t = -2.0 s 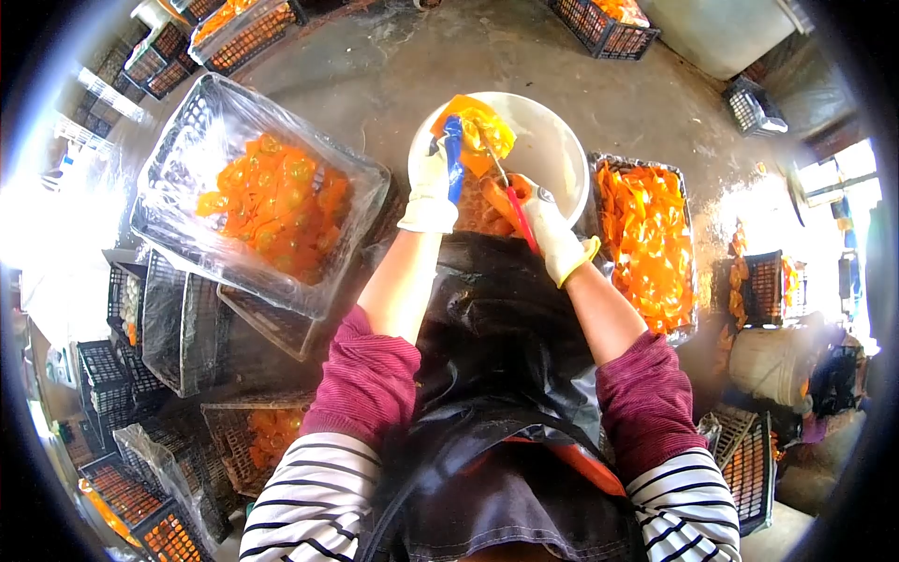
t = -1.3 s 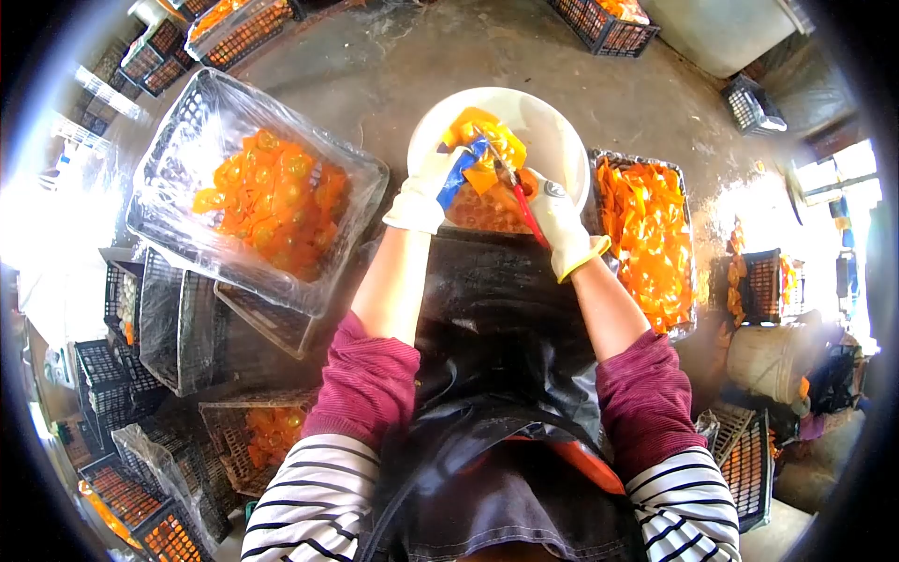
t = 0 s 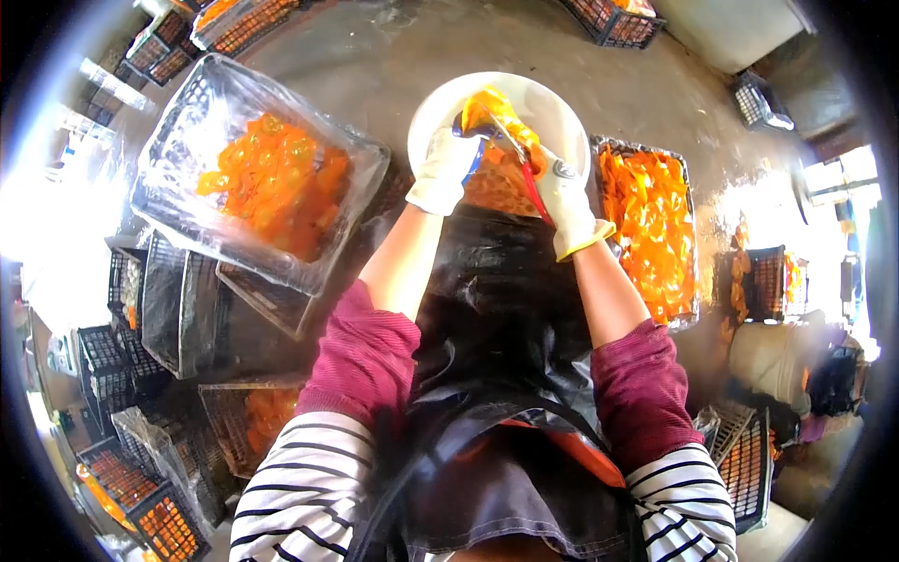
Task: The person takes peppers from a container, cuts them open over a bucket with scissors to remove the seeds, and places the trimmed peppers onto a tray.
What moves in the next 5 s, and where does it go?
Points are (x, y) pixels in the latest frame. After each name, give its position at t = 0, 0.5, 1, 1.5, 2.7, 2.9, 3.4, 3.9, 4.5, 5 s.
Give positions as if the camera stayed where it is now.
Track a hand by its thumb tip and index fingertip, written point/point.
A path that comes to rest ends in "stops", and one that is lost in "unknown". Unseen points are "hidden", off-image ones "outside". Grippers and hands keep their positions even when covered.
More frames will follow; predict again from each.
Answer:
red-handled scissors: (523, 160) (580, 156) (583, 147) (567, 152) (532, 184) (531, 164) (503, 175) (509, 160) stops
glossy orange pepper: (496, 119) (599, 94) hidden hidden hidden hidden hidden hidden hidden hidden
glossy orange pepper: hidden hidden hidden (346, 185) (349, 119) (433, 124) (446, 137) (475, 113) (476, 120) (477, 123)
left hand: (491, 133)/(482, 107) (346, 97)/(347, 87) (333, 157)/(329, 160) (328, 185)/(328, 187) (347, 101)/(361, 90) (425, 99)/(440, 95) (444, 102)/(460, 108) (471, 138)/(461, 122) (459, 138)/(463, 131) (448, 124)/(448, 108)
right hand: (535, 152)/(527, 144) (586, 120)/(564, 124) (587, 122)/(587, 128) (581, 118)/(556, 117) (537, 141)/(516, 144) (516, 158)/(509, 152) (490, 188)/(491, 180) (501, 169)/(497, 160) (503, 164)/(499, 157) (499, 171)/(490, 170)

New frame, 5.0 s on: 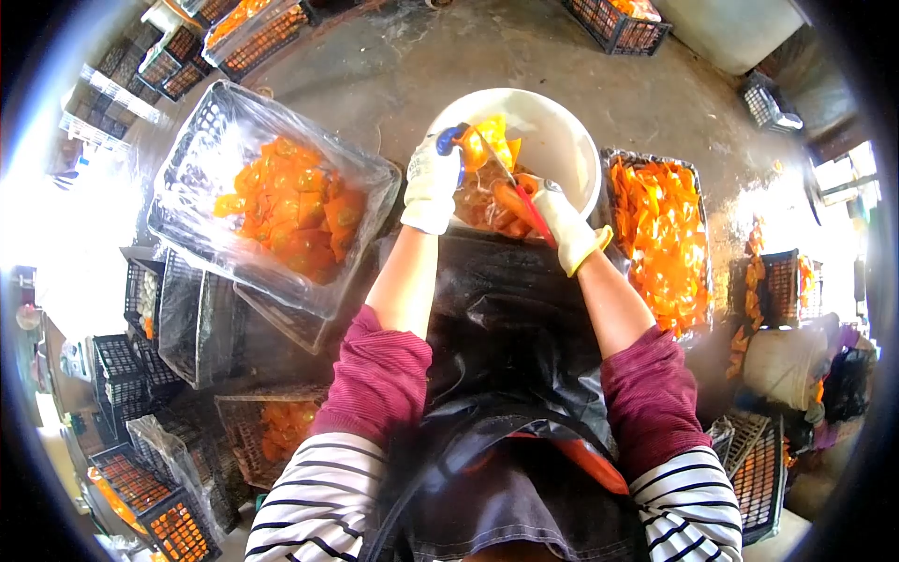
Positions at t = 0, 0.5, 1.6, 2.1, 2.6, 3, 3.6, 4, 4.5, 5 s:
red-handled scissors: (514, 183) (515, 179) (603, 186) (557, 172) (540, 213) (516, 183) (527, 188) (526, 193) (537, 171) (532, 183)
glossy orange pepper: hidden hidden hidden (358, 198) (292, 193) (429, 136) (473, 159) (470, 161) (488, 132) (488, 134)
left hand: (457, 144)/(457, 128) (478, 134)/(483, 131) (329, 199)/(316, 196) (367, 200)/(360, 197) (266, 179)/(283, 171) (394, 105)/(417, 99) (464, 116)/(471, 111) (456, 123)/(464, 118) (466, 129)/(471, 113) (460, 140)/(467, 128)
right hand: (508, 191)/(500, 190) (513, 185)/(500, 184) (630, 158)/(599, 146) (567, 138)/(535, 139) (532, 165)/(517, 159) (509, 190)/(504, 176) (519, 195)/(511, 188) (515, 201)/(516, 197) (527, 178)/(520, 172) (527, 186)/(519, 181)

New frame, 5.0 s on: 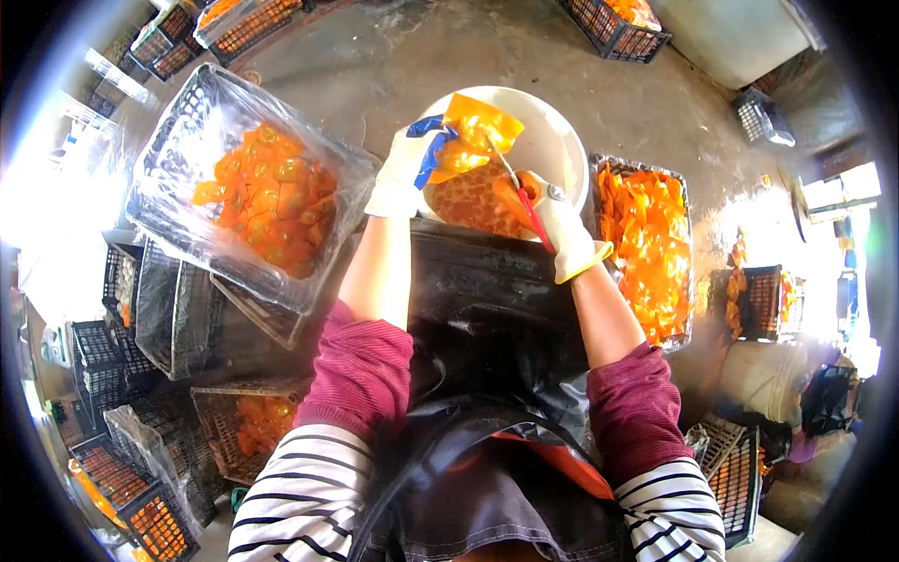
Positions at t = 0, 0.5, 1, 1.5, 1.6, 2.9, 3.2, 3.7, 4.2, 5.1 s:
red-handled scissors: (518, 185) (517, 188) (526, 183) (522, 182) (520, 183) (521, 183) (517, 189) (531, 158) (514, 166) (509, 179)
glossy orange pepper: (476, 133) (485, 149) (495, 136) (489, 133) (484, 127) (489, 136) (481, 146) (508, 102) (472, 97) (464, 99)
left hand: (447, 137)/(455, 126) (457, 144)/(464, 132) (466, 153)/(471, 139) (460, 138)/(462, 123) (459, 135)/(460, 121) (455, 146)/(454, 142) (444, 144)/(453, 128) (490, 122)/(500, 131) (459, 104)/(474, 99) (469, 117)/(460, 108)
right hand: (513, 188)/(505, 183) (509, 190)/(501, 183) (512, 177)/(505, 172) (517, 182)/(506, 175) (514, 182)/(502, 176) (511, 189)/(517, 179) (514, 191)/(507, 189) (524, 157)/(501, 163) (504, 163)/(486, 166) (519, 175)/(496, 175)

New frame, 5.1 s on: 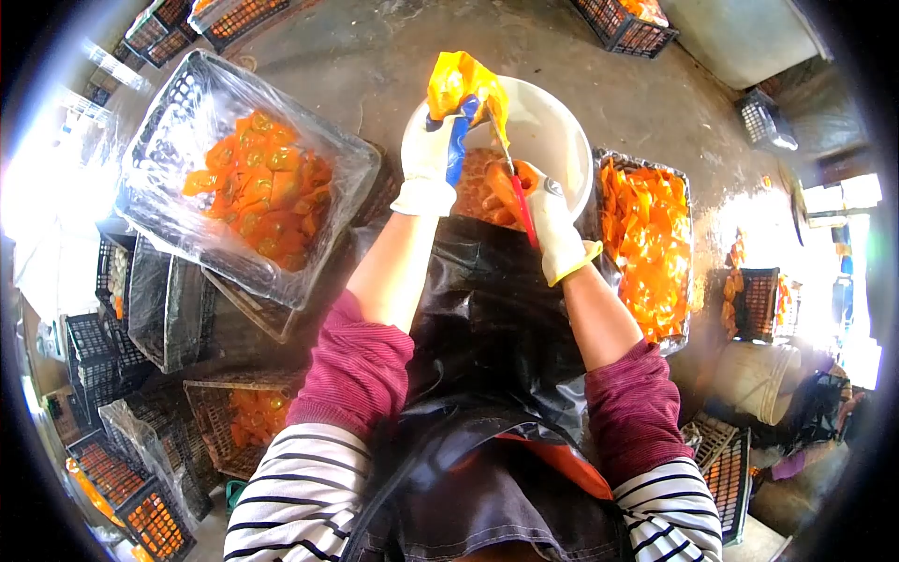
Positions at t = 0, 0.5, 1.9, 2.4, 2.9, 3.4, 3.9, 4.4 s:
red-handled scissors: (513, 174) (514, 176) (519, 172) (524, 169) (533, 162) (537, 162) stops
glossy orange pepper: (468, 89) (453, 92) (482, 127) (485, 124) (459, 110) (456, 105) (440, 103) (455, 101)
left hand: (473, 107)/(463, 98) (445, 95)/(447, 93) (488, 125)/(477, 99) (488, 134)/(478, 105) (464, 117)/(459, 100) (449, 116)/(460, 100) (436, 102)/(450, 88) (468, 98)/(473, 85)
right hand: (523, 171)/(499, 169) (528, 171)/(504, 164) (533, 171)/(509, 166) (535, 167)/(515, 162) (538, 165)/(521, 157) (536, 163)/(523, 155) (547, 156)/(534, 148) (538, 160)/(532, 148)

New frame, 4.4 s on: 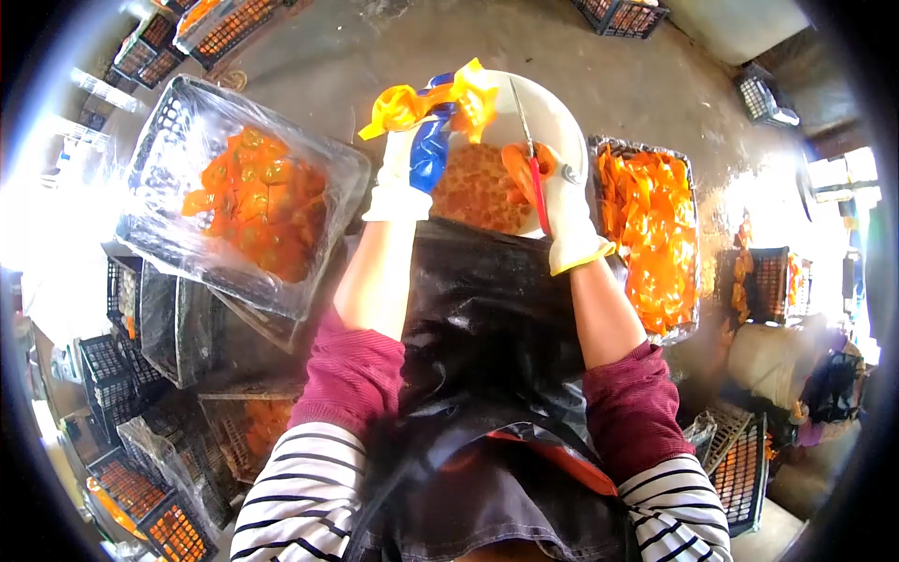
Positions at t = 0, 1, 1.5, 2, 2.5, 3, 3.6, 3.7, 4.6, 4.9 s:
red-handled scissors: (532, 155) (527, 155) (515, 187) (504, 187) (520, 199) (522, 180) (501, 192) (504, 192) (514, 188) (500, 184)
glossy orange pepper: (433, 103) (392, 94) (351, 99) (346, 110) (349, 104) (363, 103) (332, 106) (330, 108) (331, 115) (328, 115)
small pale pepper core: hidden (420, 129) (387, 118) (386, 126) (389, 120) (398, 129) (369, 112) (369, 115) stops
left hand: (445, 98)/(450, 84) (428, 119)/(423, 109) (377, 109)/(382, 100) (366, 114)/(375, 106) (397, 124)/(377, 100) (395, 105)/(389, 95) (373, 119)/(365, 101) (374, 127)/(363, 103) (377, 121)/(361, 95) (367, 124)/(360, 103)
right hand: (527, 154)/(520, 142) (514, 166)/(534, 145) (544, 189)/(535, 185) (532, 186)/(528, 188) (531, 195)/(532, 191) (536, 188)/(535, 184) (524, 191)/(521, 191) (527, 188)/(525, 190) (537, 188)/(540, 181) (527, 185)/(524, 183)

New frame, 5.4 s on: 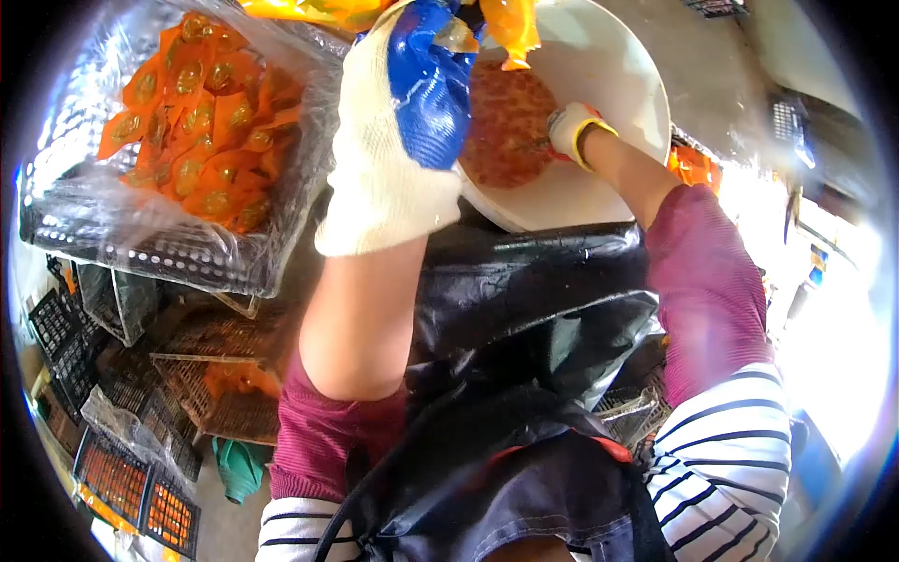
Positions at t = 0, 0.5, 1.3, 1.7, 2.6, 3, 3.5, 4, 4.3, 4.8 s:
red-handled scissors: (546, 145) (617, 147) (626, 161) (616, 183) (606, 171) (608, 176) (603, 182) (637, 208) (652, 212) (674, 226)
glossy orange pepper: (372, 11) outside hidden hidden hidden hidden hidden hidden hidden hidden
small orange-white scrap: hidden (567, 84) (636, 50) (593, 87) (557, 100) (556, 117) (555, 110) (611, 118) (650, 129) (704, 163)
small pale pepper core: (457, 37) (361, 42) (257, 68) hidden hidden hidden hidden hidden hidden hidden
left hand: (446, 28)/(453, 2) outside (240, 100)/(282, 50) (553, 92)/(542, 34) (519, 94)/(533, 76) (526, 84)/(547, 71) (519, 90)/(536, 69) (561, 101)/(579, 76) (615, 126)/(614, 93) (707, 165)/(700, 119)
right hand: (575, 145)/(571, 142) (607, 152)/(602, 156) (620, 164)/(604, 133) (618, 214)/(605, 184) (609, 198)/(608, 167) (612, 197)/(639, 159) (610, 205)/(608, 175) (632, 229)/(619, 196) (646, 235)/(639, 196) (665, 243)/(652, 226)

